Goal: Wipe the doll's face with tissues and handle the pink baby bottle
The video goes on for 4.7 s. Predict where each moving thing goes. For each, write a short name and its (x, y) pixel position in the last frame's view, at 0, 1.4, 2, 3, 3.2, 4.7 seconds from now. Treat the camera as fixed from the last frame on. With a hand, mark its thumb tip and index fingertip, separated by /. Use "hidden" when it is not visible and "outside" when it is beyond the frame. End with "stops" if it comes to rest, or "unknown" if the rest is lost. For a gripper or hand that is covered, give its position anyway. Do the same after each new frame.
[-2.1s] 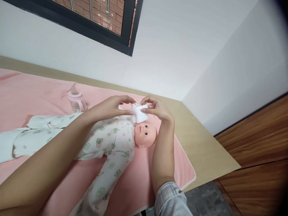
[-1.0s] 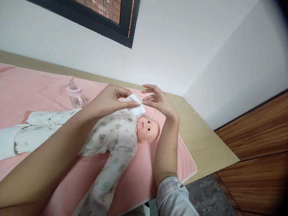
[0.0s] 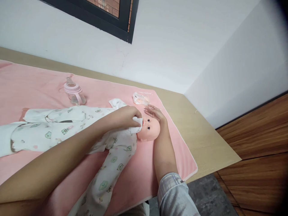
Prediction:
white folded tissue: (136, 125) (139, 116) (140, 122) (137, 120) (138, 123) (138, 118)
left hand: (135, 124)/(131, 123) (138, 117)/(139, 118) (138, 121)/(139, 123) (134, 121)/(133, 122) (136, 123)/(134, 124) (136, 119)/(136, 121)

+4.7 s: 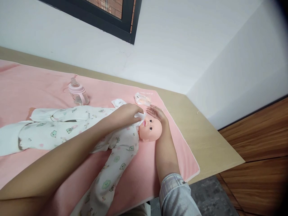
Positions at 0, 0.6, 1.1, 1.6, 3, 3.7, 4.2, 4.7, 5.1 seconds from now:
white folded tissue: (140, 118) (142, 118) (143, 119) (141, 107) (148, 95) (146, 96) (145, 99) stops
left hand: (139, 119)/(138, 121) (142, 118)/(144, 119) (143, 119)/(144, 119) (140, 107)/(142, 107) (82, 69)/(81, 67) (75, 78)/(68, 72) (77, 94)/(68, 76) (82, 98)/(79, 89) (81, 96)/(78, 86)
right hand: (152, 107)/(151, 106) (152, 106)/(150, 105) (152, 107)/(151, 106) (156, 99)/(154, 99) (153, 101)/(152, 94) (149, 101)/(150, 94) (153, 103)/(153, 97) (162, 108)/(162, 104) (158, 111)/(164, 107)

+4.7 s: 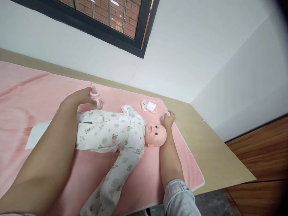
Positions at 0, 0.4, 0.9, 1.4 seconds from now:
pink baby bottle: (95, 99) (96, 98) (111, 93) (137, 102)
clear bottle cap: (167, 114) (166, 117) (168, 108) (157, 90)
left hand: (98, 103)/(96, 95) (97, 101)/(95, 93) (114, 96)/(112, 82) (137, 108)/(140, 90)
right hand: (167, 115)/(167, 111) (163, 118)/(169, 114) (164, 107)/(170, 105) (153, 94)/(161, 79)

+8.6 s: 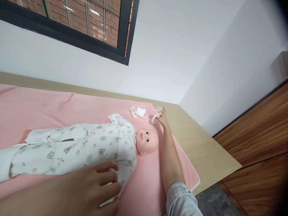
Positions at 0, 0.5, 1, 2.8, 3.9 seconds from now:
pink baby bottle: (156, 117) (158, 113) (132, 116) (74, 113) (75, 116)
clear bottle cap: (160, 110) (162, 107) (141, 100) (156, 120) (158, 118)
right hand: (155, 117)/(161, 107) (155, 113)/(165, 102) (133, 118)/(147, 85) (154, 122)/(158, 117) (158, 116)/(157, 114)

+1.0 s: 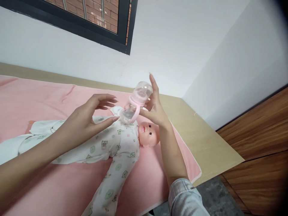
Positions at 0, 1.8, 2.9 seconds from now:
pink baby bottle: (134, 107) (75, 104) (76, 108)
clear bottle cap: (144, 90) (158, 113) (161, 112)
left hand: (117, 115)/(115, 98) (80, 107)/(75, 98) (79, 92)/(69, 76)
right hand: (135, 110)/(151, 74) (156, 115)/(160, 110) (161, 109)/(160, 107)

